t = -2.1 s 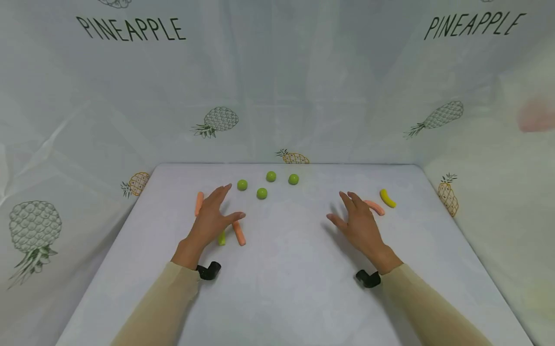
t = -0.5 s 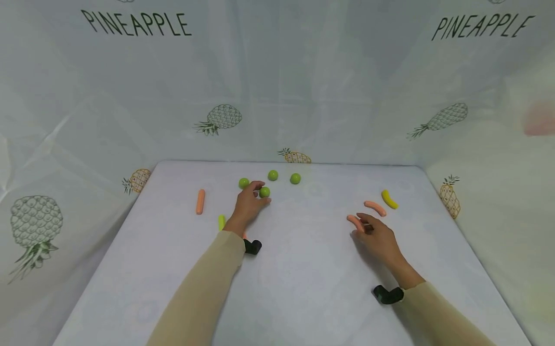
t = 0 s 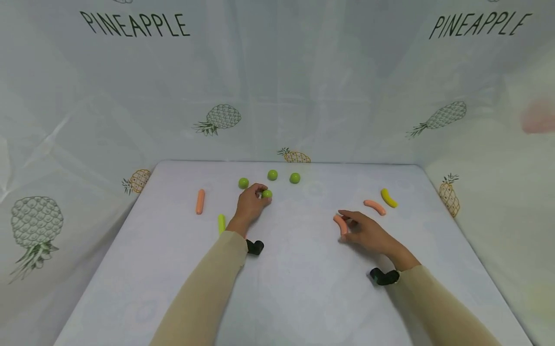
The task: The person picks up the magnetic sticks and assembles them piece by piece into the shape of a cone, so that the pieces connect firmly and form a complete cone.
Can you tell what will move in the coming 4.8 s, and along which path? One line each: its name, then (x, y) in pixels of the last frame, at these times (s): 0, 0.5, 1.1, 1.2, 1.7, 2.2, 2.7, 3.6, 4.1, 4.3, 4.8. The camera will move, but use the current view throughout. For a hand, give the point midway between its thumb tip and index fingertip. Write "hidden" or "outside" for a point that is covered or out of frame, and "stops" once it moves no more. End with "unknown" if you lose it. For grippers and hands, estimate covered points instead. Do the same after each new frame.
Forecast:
green magnetic ball: (267, 195) (268, 197) (269, 198) (269, 198) (271, 201) (275, 205) (281, 208) (292, 212) (292, 213) (293, 213) (298, 215)
curved pink magnetic stick: (341, 224) (341, 225) (344, 220) (345, 219) (344, 218) (343, 214) (331, 213) (304, 216) (303, 218) (303, 220) (292, 231)
left hand: (270, 195) (271, 197) (271, 199) (271, 199) (274, 201) (279, 206) (283, 208) (295, 213) stops
right hand: (344, 227) (341, 229) (344, 223) (344, 221) (347, 215) (345, 213) (333, 211) (308, 218) (308, 220) (306, 221) (304, 229)

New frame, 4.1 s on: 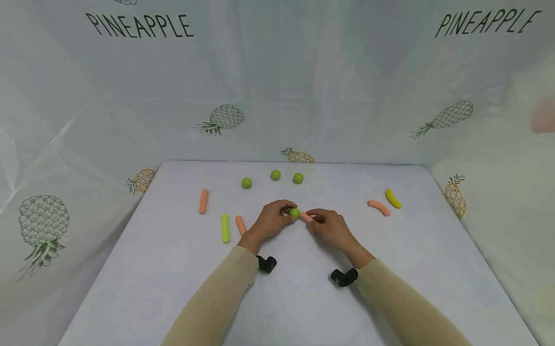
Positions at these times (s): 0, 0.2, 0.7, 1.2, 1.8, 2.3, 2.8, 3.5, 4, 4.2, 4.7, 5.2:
green magnetic ball: (295, 213) (296, 213) (301, 215) (301, 216) (301, 219) (302, 220) stops
curved pink magnetic stick: (306, 218) (306, 220) (295, 232) (297, 227) (291, 226) stops
curved pink magnetic stick: (379, 206) (379, 206) (379, 206) (379, 206) (379, 206) (379, 206) (371, 204) (361, 203) (360, 202) (359, 201) (354, 200) (330, 202)
left hand: (298, 214) (299, 214) (299, 217) (300, 231) stops
right hand: (311, 220) (309, 222) (307, 230) (313, 229) (352, 207) (380, 202) (373, 206) (362, 203) (359, 203) (360, 201) (360, 194) (334, 198)

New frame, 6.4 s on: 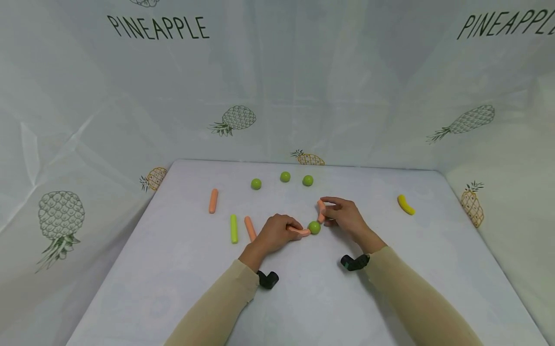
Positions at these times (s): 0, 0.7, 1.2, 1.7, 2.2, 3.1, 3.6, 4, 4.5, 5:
green magnetic ball: (256, 184) (256, 184) (256, 184) (256, 184) (256, 184) (257, 184) (258, 185) (276, 186) (298, 209) (299, 211)
curved pink magnetic stick: (301, 232) (307, 236) (314, 236) (315, 236) (313, 243) stops
left hand: (305, 235) (311, 240) (317, 242) (317, 238) (268, 191) (257, 181) (258, 184) (278, 187) (302, 210) (302, 211)
right hand: (324, 206) (322, 210) (322, 214) (321, 226) stops

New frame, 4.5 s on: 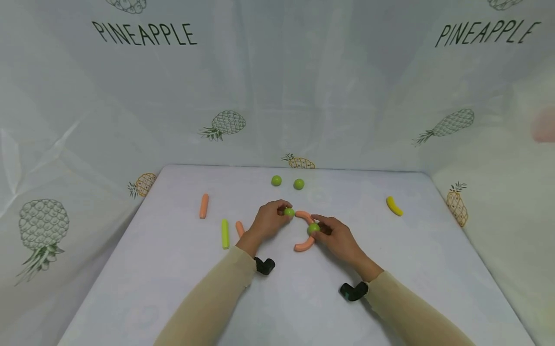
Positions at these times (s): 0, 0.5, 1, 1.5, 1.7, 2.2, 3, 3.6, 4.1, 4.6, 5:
green magnetic ball: (313, 229) (313, 229) (313, 231) (312, 234) (312, 235) (312, 235) (311, 236) (300, 243) (302, 243) (292, 233) (290, 229)
green magnetic ball: (289, 212) (290, 214) (290, 213) (293, 212) (296, 212) (297, 212) (297, 213) (314, 219) (314, 219) (316, 224) (315, 227)
curved pink magnetic stick: (304, 246) (305, 246) (303, 248) (301, 248) (299, 248) (298, 248) (303, 245) (290, 240) (286, 227) (282, 214) (285, 209)
curved pink magnetic stick: (304, 215) (303, 217) (304, 217) (306, 218) (308, 219) (309, 220) (309, 220) (314, 236) (315, 235) (306, 237) (301, 236)
left hand: (293, 213) (293, 215) (295, 214) (297, 214) (300, 214) (299, 212) (308, 248) (295, 243) (309, 247) (297, 236) (300, 237)
right hand: (313, 227) (313, 229) (315, 232) (314, 235) (314, 238) (313, 239) (312, 240) (317, 235) (319, 216) (321, 224) (319, 230)

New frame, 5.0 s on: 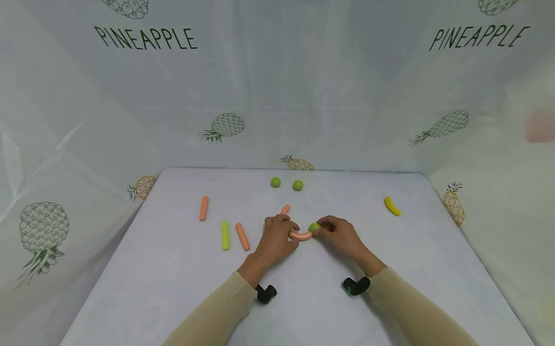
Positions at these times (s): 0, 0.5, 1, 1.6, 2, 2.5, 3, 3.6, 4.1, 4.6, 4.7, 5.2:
curved yellow magnetic stick: (392, 207) (392, 207) (392, 207) (392, 207) (392, 207) (392, 207) (385, 202) (378, 201) (374, 202) (364, 203) stops
right hand: (318, 231) (315, 238) (316, 237) (318, 234) (350, 208) (390, 195) (388, 202) (390, 198) (386, 202) (373, 205) (372, 203) (366, 201)

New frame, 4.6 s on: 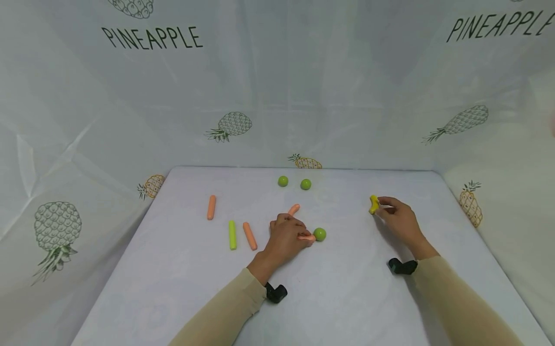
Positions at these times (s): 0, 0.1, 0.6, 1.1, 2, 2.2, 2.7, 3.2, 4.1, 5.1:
curved yellow magnetic stick: (375, 204) (375, 204) (374, 202) (374, 203) (358, 206) (348, 208) (327, 213) (321, 216) stops
right hand: (384, 205) (384, 203) (377, 201) (374, 203) (363, 203) (351, 205) (327, 212) (324, 215) (325, 219) (324, 238)

